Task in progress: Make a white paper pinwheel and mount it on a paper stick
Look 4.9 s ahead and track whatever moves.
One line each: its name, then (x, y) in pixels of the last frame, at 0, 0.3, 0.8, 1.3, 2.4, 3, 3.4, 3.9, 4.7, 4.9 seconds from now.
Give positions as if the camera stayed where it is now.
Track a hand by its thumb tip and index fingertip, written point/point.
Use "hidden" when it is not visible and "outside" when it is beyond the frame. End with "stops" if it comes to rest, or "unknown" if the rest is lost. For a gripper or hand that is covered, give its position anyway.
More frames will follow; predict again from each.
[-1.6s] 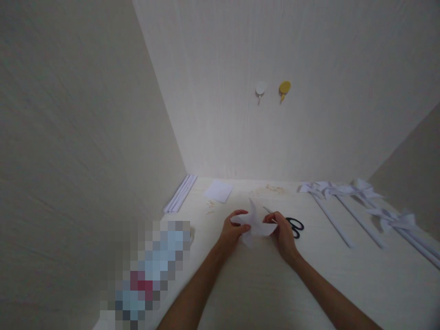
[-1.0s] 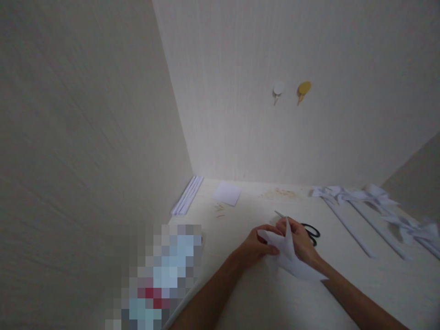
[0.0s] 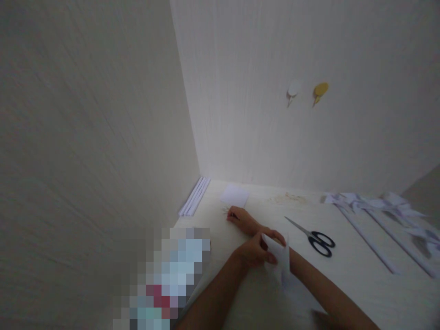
white folded paper pinwheel: (283, 261) (283, 261) (279, 230) (288, 233) (290, 236) (292, 234) (292, 235) (292, 235) (297, 237) (296, 236)
small wooden toothpick: (228, 218) (256, 226) (313, 241) (305, 245) (298, 245) (298, 245) (296, 244) (296, 243) hidden hidden
left hand: (277, 266)/(283, 244) (277, 260)/(278, 238) (281, 235)/(274, 224) (286, 235)/(278, 224) (288, 239)/(281, 226) (290, 240)/(283, 227) (291, 242)/(286, 228) (292, 241)/(285, 226) (297, 244)/(288, 227) (297, 243)/(287, 225)
right hand: (229, 219)/(229, 221) (255, 220)/(253, 215) (322, 241)/(321, 241) (309, 246)/(308, 244) (302, 245)/(304, 255) (301, 245)/(303, 255) (300, 244)/(302, 254) (300, 244)/(302, 254) (306, 245)/(308, 254) (307, 243)/(311, 255)

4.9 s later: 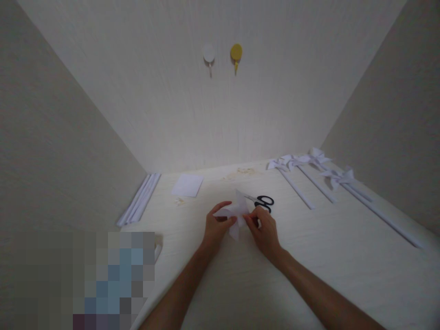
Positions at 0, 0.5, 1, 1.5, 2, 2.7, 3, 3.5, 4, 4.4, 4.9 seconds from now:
right hand: (246, 214)/(250, 224) (247, 215)/(251, 223) (244, 216)/(249, 225) (242, 220)/(248, 231) (242, 220)/(247, 228) (242, 223)/(238, 225) (244, 221)/(242, 225) (243, 220)/(246, 228) (246, 217)/(246, 223) stops

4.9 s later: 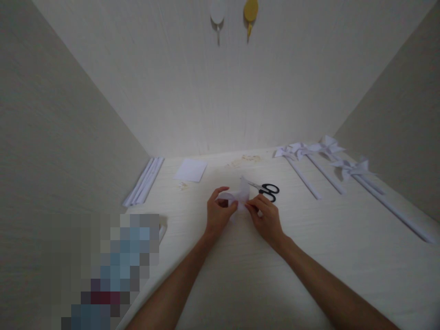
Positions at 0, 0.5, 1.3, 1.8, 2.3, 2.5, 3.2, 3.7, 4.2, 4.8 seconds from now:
white folded paper pinwheel: (239, 197) (240, 197) (241, 196) (241, 196) (241, 196) (238, 196) (229, 191) (225, 189) (231, 193) (232, 192)
left hand: (238, 203)/(230, 190) (238, 203)/(229, 188) (239, 202)/(230, 189) (239, 202)/(230, 189) (239, 203)/(230, 189) (237, 201)/(227, 188) (229, 197)/(219, 188) (224, 196)/(212, 187) (227, 199)/(218, 190) (228, 199)/(219, 189)
right hand: (248, 204)/(247, 210) (248, 205)/(246, 210) (246, 203)/(248, 209) (245, 205)/(248, 211) (248, 204)/(248, 209) (248, 204)/(245, 207) (244, 207)/(243, 210) (239, 213)/(237, 213) (241, 210)/(246, 198) (240, 211)/(248, 202)

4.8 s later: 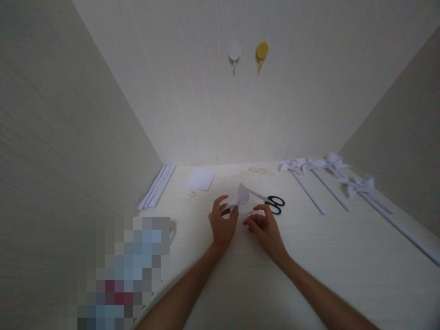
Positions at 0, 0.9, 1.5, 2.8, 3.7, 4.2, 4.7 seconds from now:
white folded paper pinwheel: (240, 201) (241, 200) (232, 199) (231, 198) (233, 199) (240, 202) (242, 203)
small wooden toothpick: (249, 214) (250, 214) (249, 216) (240, 222) (243, 217) stops
left hand: (236, 207)/(228, 198) (237, 207)/(229, 197) (231, 204)/(222, 195) (229, 201)/(219, 194) (231, 203)/(222, 196) (237, 210)/(232, 199) (237, 212)/(233, 200)
right hand: (247, 220)/(255, 212) (248, 220)/(257, 214) (248, 220)/(253, 212) (244, 225)/(240, 226) (246, 222)/(243, 221) stops

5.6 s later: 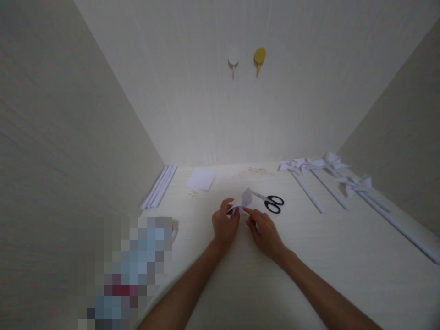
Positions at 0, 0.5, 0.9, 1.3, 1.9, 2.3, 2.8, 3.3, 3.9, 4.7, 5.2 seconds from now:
left hand: (236, 209)/(234, 200) (237, 209)/(234, 200) (238, 210)/(236, 201) (238, 210)/(236, 201) (239, 206)/(232, 198) (243, 207)/(235, 198) (244, 208)/(237, 198) (245, 208)/(238, 200) stops
right hand: (249, 221)/(241, 211) (248, 224)/(241, 217) (249, 224)/(241, 219) (248, 223)/(242, 221) (252, 216)/(251, 217) (253, 215)/(250, 213) (253, 214)/(249, 214) (252, 214)/(249, 214) (253, 214)/(249, 216) (253, 213)/(252, 216) (248, 217)/(247, 217)

